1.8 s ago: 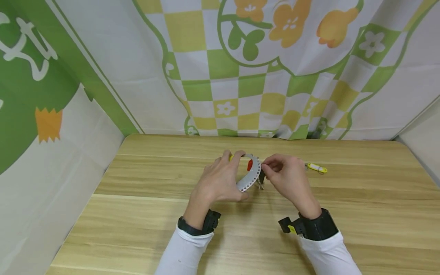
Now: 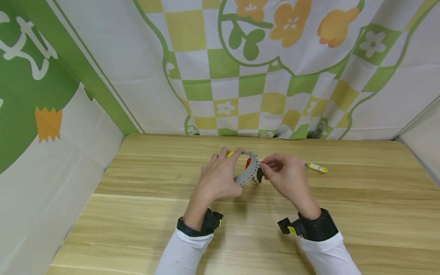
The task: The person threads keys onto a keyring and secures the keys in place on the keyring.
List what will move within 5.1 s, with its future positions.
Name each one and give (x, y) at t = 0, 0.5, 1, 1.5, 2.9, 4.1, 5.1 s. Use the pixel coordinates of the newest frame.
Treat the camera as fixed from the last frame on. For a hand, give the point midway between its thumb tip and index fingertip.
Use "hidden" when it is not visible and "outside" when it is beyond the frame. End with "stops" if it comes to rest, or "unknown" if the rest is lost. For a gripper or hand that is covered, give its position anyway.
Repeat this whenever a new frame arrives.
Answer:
left hand: (234, 167) (234, 170) (235, 173) (238, 175) (233, 176) (235, 176) (233, 170)

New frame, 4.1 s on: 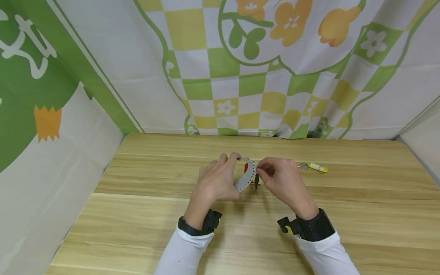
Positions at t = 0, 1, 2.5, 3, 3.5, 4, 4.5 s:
left hand: (235, 176) (233, 170) (234, 172) (233, 170) (234, 170) (232, 170) (233, 167)

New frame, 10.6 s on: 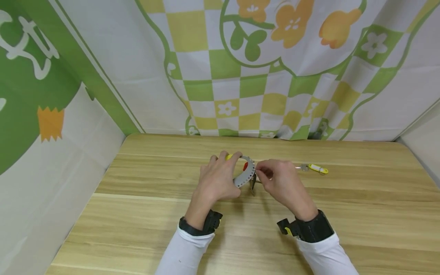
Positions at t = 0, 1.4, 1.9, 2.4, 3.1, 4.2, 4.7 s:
key with yellow tag: (315, 168) hidden (315, 168) (312, 170) (304, 171) (288, 174) (282, 175)
right hand: (249, 171) (290, 160) (307, 168) (311, 176) (300, 158) (279, 163) (275, 161)

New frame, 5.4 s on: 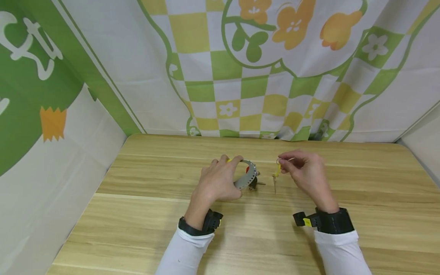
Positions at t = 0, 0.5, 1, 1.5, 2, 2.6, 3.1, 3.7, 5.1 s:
key with yellow tag: (277, 173) (274, 172) (268, 178) (260, 184) (258, 187) (256, 186) stops
right hand: (272, 160) (270, 161) (264, 169) (255, 176) (253, 175) stops

